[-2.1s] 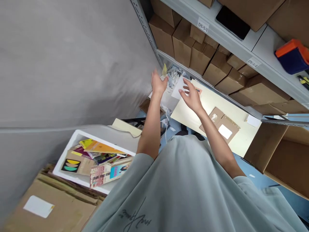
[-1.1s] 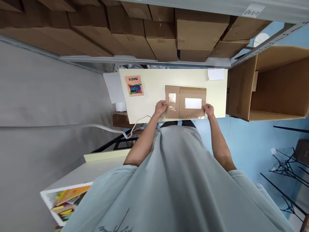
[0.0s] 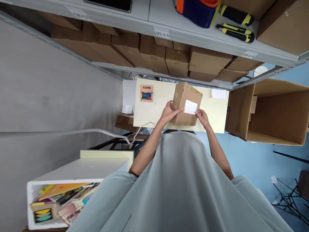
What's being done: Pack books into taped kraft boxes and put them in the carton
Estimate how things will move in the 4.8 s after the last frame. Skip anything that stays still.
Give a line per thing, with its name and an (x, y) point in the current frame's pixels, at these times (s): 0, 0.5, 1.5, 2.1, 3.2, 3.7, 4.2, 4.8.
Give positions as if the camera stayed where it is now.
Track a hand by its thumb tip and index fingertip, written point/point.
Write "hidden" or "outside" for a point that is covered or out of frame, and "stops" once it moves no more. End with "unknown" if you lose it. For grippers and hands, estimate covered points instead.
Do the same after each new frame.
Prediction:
small kraft box with white label: (186, 104) (192, 109) (189, 105) (188, 110) (188, 116) (183, 107) (189, 109) (189, 107)
left hand: (182, 109)/(174, 100) (177, 113)/(181, 107) (178, 98)/(169, 88) (172, 107)/(170, 102) (168, 115)/(170, 113) (169, 104)/(169, 104) (173, 116)/(174, 115) (193, 117)/(197, 112)
right hand: (196, 111)/(197, 110) (209, 105)/(204, 107) (202, 121)/(203, 117) (196, 125)/(192, 123) (209, 108)/(206, 109) (193, 121)/(189, 118) (190, 125)/(187, 122) (200, 113)/(198, 111)

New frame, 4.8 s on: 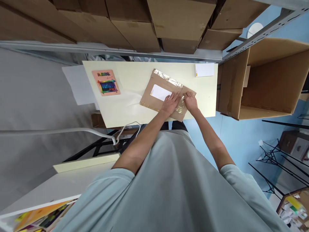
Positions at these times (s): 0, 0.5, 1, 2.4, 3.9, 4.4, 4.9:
strip of yellowish clear tape: (181, 105) (181, 105) (181, 105) (181, 105) (184, 101) stops
right hand: (186, 98)/(183, 96) (184, 96)/(184, 94) (184, 93)/(183, 94) (185, 94)/(184, 93) (181, 110)/(181, 111) (179, 110)/(181, 108) (190, 107)/(189, 110)

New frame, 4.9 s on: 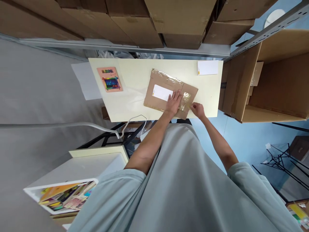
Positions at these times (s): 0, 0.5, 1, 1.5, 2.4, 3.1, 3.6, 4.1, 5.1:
small kraft box with white label: (170, 93) (170, 93) (169, 93) (169, 94) (171, 95) (171, 95) (171, 95) (171, 97) (162, 102)
strip of yellowish clear tape: (187, 99) (189, 97) (193, 102) (196, 106) (160, 105) (67, 127) hidden hidden hidden
left hand: (178, 105)/(182, 95) (177, 106)/(182, 95) (177, 104)/(184, 94) (183, 104)/(188, 94) (148, 101)/(151, 95) (77, 121)/(78, 115) outside (146, 100)/(148, 96) (107, 88)/(129, 101)
right hand: (190, 106)/(190, 110) (194, 101)/(199, 102) (199, 105)/(199, 108) (202, 107)/(202, 112) (174, 112)/(177, 113) (59, 134)/(80, 121) (100, 123)/(111, 116) (184, 109)/(188, 110) (191, 98)/(187, 107)

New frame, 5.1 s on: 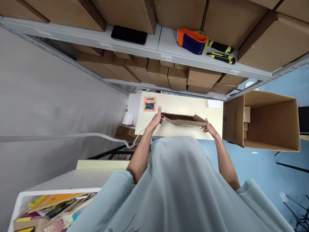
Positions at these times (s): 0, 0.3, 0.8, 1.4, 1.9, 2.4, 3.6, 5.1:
small kraft box with white label: (184, 120) (183, 120) (186, 125) (186, 121) (186, 120) (186, 120) (188, 112) (187, 111)
orange and blue tape dispenser: (193, 41) (193, 41) (193, 41) (193, 41) (193, 41) (193, 41) (193, 41) (181, 47)
left hand: (161, 106)/(166, 116) (171, 120)/(166, 117) (166, 124)/(169, 119) (168, 123)/(170, 116) (175, 126)/(175, 116) (178, 128)/(177, 117) (178, 112)/(178, 109) (168, 81)/(169, 77)
right hand: (205, 118)/(200, 126) (203, 122)/(200, 124) (205, 121)/(205, 128) (200, 115)/(203, 114) (200, 110)/(200, 112) (200, 112)/(197, 116) (200, 113)/(200, 111) (181, 57)/(184, 55)

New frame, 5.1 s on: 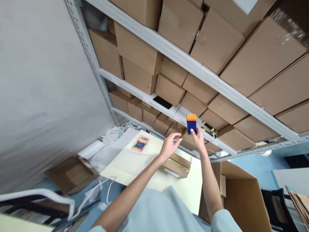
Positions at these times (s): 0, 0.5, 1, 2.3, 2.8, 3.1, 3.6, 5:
small kraft box with white label: (176, 166) (176, 166) (176, 166) (176, 166) (176, 166) (176, 166) (176, 166) (189, 163)
orange and blue tape dispenser: (192, 124) (195, 154) (185, 164) (176, 186) (197, 195) (197, 174) (191, 165) (209, 174)
left hand: (181, 139)/(182, 137) (183, 161)/(184, 160) (171, 162)/(175, 151) (159, 177)/(160, 179) (170, 170)/(166, 174) (171, 158)/(165, 160) (166, 155)/(163, 157) (174, 175)/(179, 157)
right hand: (191, 128)/(192, 127) (185, 162)/(183, 156) (180, 176)/(182, 176) (177, 194)/(174, 193) (198, 202)/(202, 205) (197, 178)/(203, 181) (188, 165)/(195, 171) (206, 174)/(211, 179)

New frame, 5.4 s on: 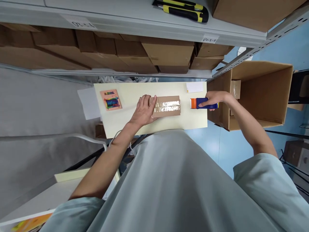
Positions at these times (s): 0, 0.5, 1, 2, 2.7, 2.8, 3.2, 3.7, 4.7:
small kraft box with white label: (166, 106) (166, 107) (149, 112) (152, 109) (158, 109) (158, 110) (158, 111) (161, 123) (177, 137)
orange and blue tape dispenser: (204, 103) (196, 104) (147, 22) outside stops
left hand: (161, 118)/(156, 96) (162, 119)/(156, 96) (160, 78)/(135, 26) (142, 113)/(139, 106) (145, 106)/(145, 103) (151, 106)/(140, 101) (146, 107)/(147, 106) (144, 115)/(147, 108) (166, 157)/(161, 137)
right hand: (196, 110)/(205, 108) (190, 106)/(195, 105) (152, 42)/(155, 29) (178, 105)/(183, 99) (177, 104)/(180, 102) (174, 104)/(182, 100) (174, 106)/(182, 101) (195, 115)/(195, 111) (228, 127)/(221, 130)

